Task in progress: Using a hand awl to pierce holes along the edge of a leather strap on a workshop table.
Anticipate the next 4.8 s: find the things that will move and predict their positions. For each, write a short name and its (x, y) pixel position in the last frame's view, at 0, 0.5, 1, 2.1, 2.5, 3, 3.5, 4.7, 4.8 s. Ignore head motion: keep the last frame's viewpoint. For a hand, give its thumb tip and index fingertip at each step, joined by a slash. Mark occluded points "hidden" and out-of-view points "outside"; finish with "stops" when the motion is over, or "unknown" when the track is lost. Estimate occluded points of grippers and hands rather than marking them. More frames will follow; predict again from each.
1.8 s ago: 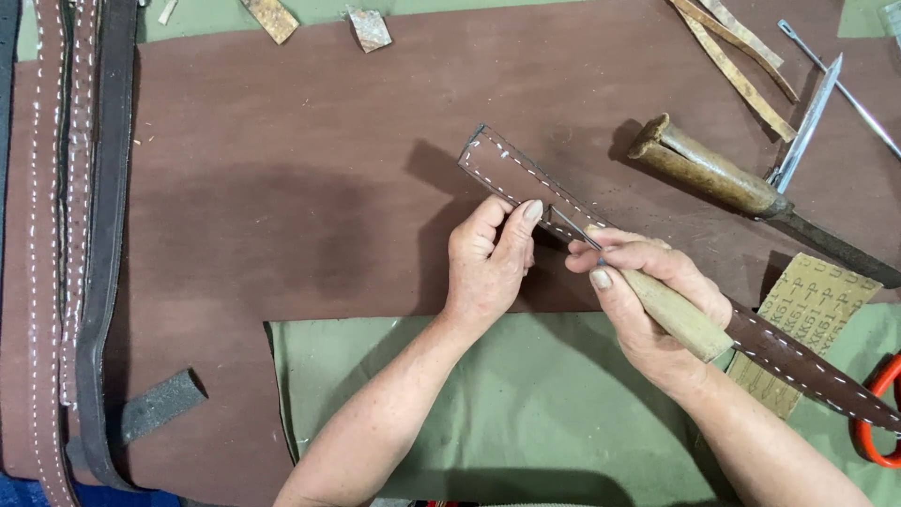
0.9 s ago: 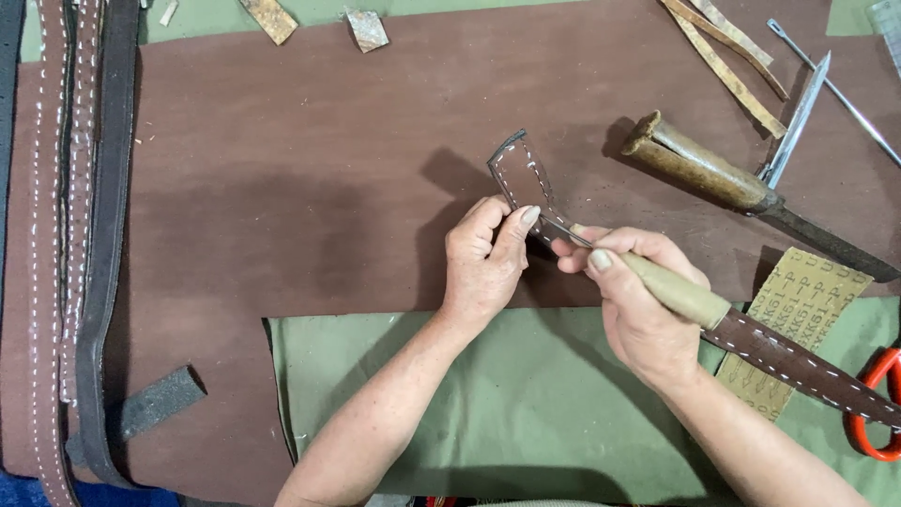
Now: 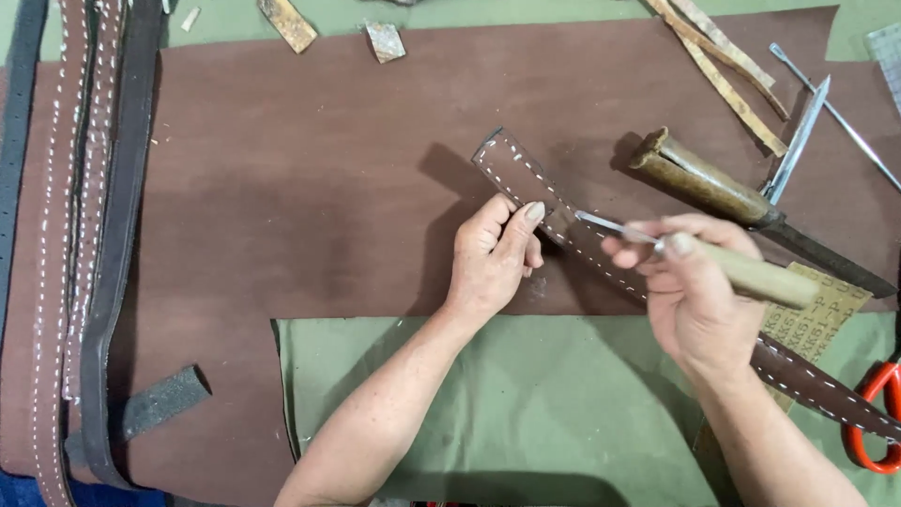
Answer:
wooden-handled awl: (721, 265) (679, 270) (675, 277) (678, 267) (623, 308) (701, 266) (674, 293) (626, 311) (628, 312)
brown leather strap with white stitching: (633, 279) (739, 336) (741, 344) (733, 336) (706, 325) (743, 345) (755, 340) (706, 316) (709, 317)
right hand: (669, 241)/(657, 231) (632, 254)/(634, 236) (625, 258)/(631, 239) (617, 235)/(619, 231) (569, 270)/(575, 263) (655, 236)/(641, 229) (621, 264)/(627, 253) (575, 267)/(583, 264) (571, 264)/(580, 261)

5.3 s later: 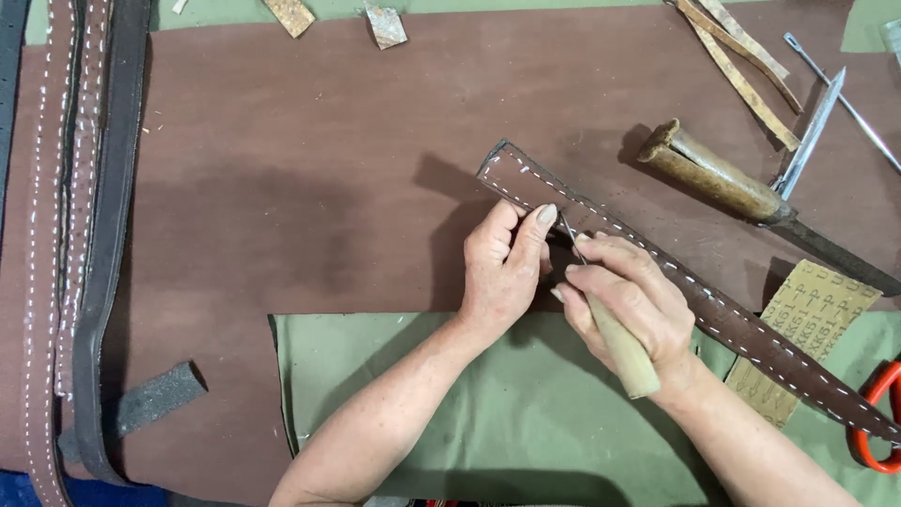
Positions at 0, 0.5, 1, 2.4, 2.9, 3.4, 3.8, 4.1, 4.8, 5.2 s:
wooden-handled awl: (612, 330) (618, 317) (653, 284) (645, 325) (644, 321) (644, 319) (644, 318) (653, 321) (642, 323) (628, 327)
brown leather strap with white stitching: (708, 308) (706, 308) (732, 319) (718, 309) (719, 313) (719, 312) (718, 312) (727, 320) (722, 321) (716, 319)
right hand: (564, 284)/(569, 274) (566, 269)/(571, 265) (594, 246)/(599, 243) (585, 291)/(597, 286) (584, 286)/(594, 284) (585, 282)/(596, 277) (586, 284)/(597, 278) (591, 286)/(603, 281) (580, 277)/(591, 275) (571, 281)/(577, 275)

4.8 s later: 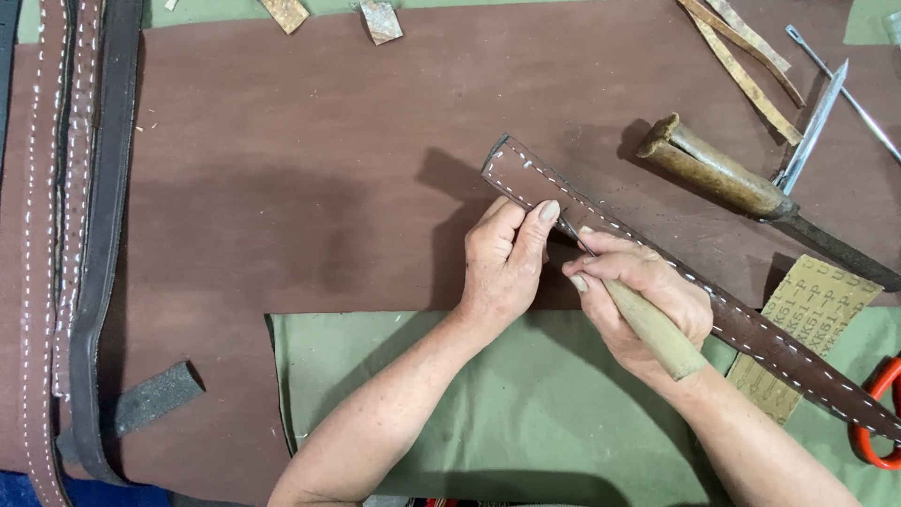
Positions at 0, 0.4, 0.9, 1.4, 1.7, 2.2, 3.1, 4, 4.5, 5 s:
wooden-handled awl: (641, 315) (626, 319) (663, 323) (639, 324) (627, 337) (644, 341) (640, 322) (702, 242) (705, 234) (692, 280)
brown leather strap with white stitching: (721, 313) (715, 310) (746, 339) (724, 323) (715, 320) (723, 328) (717, 312) (751, 330) (761, 339) (764, 346)
left hand: (544, 208)/(549, 229) (535, 201)/(542, 237) (543, 202)/(546, 249) (549, 212)/(546, 234) (540, 211)/(544, 227) (550, 212)/(553, 231) (545, 206)/(551, 234) (558, 224)/(542, 250) (553, 224)/(545, 242) (551, 219)/(523, 250)
right hand: (578, 270)/(589, 267) (569, 274)/(575, 268) (595, 286)/(606, 281) (580, 285)/(589, 279) (568, 301)/(575, 291) (574, 285)/(573, 278) (565, 284)/(588, 279) (647, 225)/(635, 223) (665, 215)/(642, 217) (623, 261)/(636, 243)

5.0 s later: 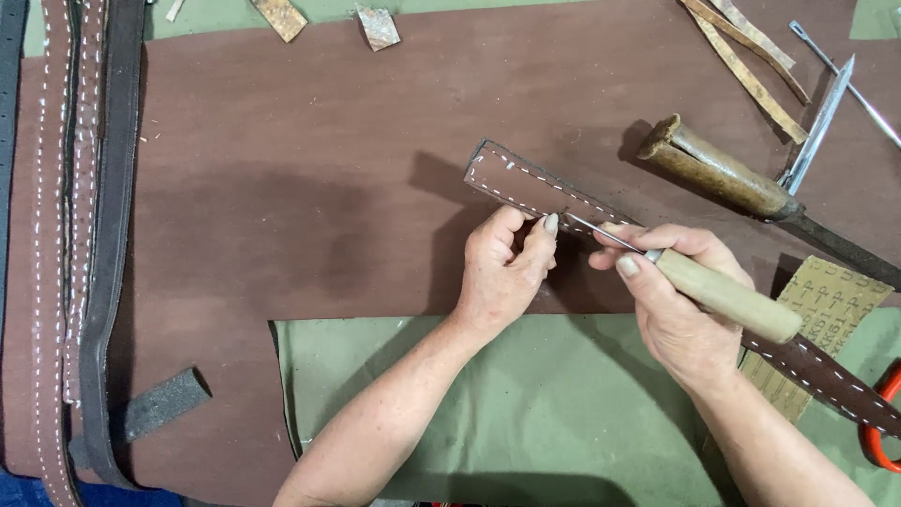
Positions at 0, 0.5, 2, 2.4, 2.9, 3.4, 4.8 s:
wooden-handled awl: (697, 282) (692, 283) (638, 318) (636, 334) (638, 330) (632, 348) (699, 301)
brown leather strap with white stitching: (771, 349) (772, 349) (719, 309) (718, 311) (719, 309) (714, 303) (762, 327)
left hand: (552, 220)/(524, 253) (553, 221)/(527, 252) (552, 226)/(541, 246) (544, 222)/(548, 234) (544, 217)/(548, 236) (549, 215)/(548, 237) (559, 226)/(545, 244)
right hand: (626, 263)/(639, 244) (619, 262)/(632, 244) (577, 263)/(581, 270) (566, 285)/(580, 275) (570, 290)/(583, 267) (566, 302)/(573, 289) (628, 266)/(626, 245)

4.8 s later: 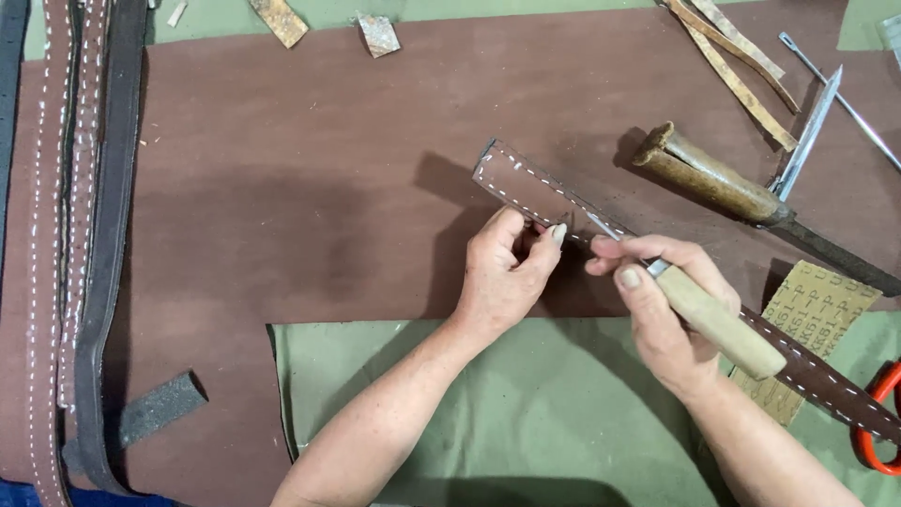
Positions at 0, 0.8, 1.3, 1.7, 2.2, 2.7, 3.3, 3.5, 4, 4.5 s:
wooden-handled awl: (695, 304) (678, 302) (684, 300) (653, 317) (658, 309) (680, 315) (672, 309) (674, 310) (662, 306) (660, 300)
brown leather strap with white stitching: (756, 330) (742, 320) (747, 328) (721, 324) (733, 334) (742, 336) (737, 332) (738, 333) (731, 335) (743, 359)
left hand: (557, 230)/(544, 248) (549, 232)/(553, 226) (552, 235)/(556, 233) (546, 233)/(553, 223) (553, 232)/(563, 225) (540, 225)/(546, 231) (544, 228)/(552, 233) (544, 229)/(549, 233) (548, 229)/(551, 239) (546, 235)/(555, 227)
right hand: (626, 269)/(623, 249) (602, 270)/(607, 251) (613, 258)/(596, 250) (589, 262)/(585, 265) (594, 258)/(589, 266) (614, 263)/(601, 262) (607, 262)/(597, 260) (607, 261)/(598, 259) (593, 258)/(589, 263) (590, 252)/(584, 265)

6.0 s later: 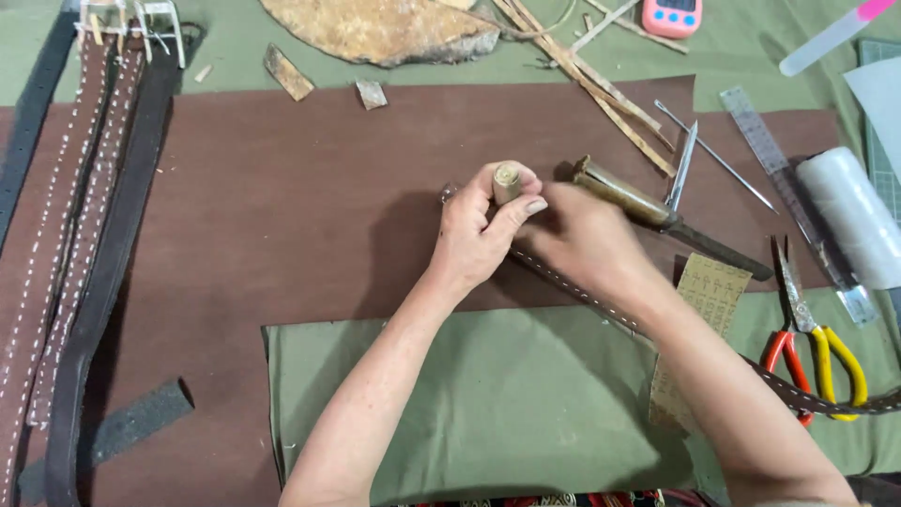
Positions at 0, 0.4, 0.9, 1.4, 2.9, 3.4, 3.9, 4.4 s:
wooden-handled awl: (507, 184) (514, 189) (533, 202) (535, 203) (500, 193) (432, 172) (448, 195) (451, 194)
heavy socketed iron chisel: (656, 217) (663, 213) (828, 153) (620, 178) (634, 210) stops
left hand: (542, 202)/(536, 180) (542, 208)/(533, 187) (559, 222)/(548, 204) (558, 221)/(549, 199) (518, 212)/(530, 180) (480, 177)/(465, 178) (490, 188)/(478, 199) (492, 188)/(478, 212)
right hand: (524, 227)/(534, 203) (667, 232)/(688, 214) (727, 220)/(736, 191) (650, 233)/(656, 162) (518, 266)/(516, 231) stops

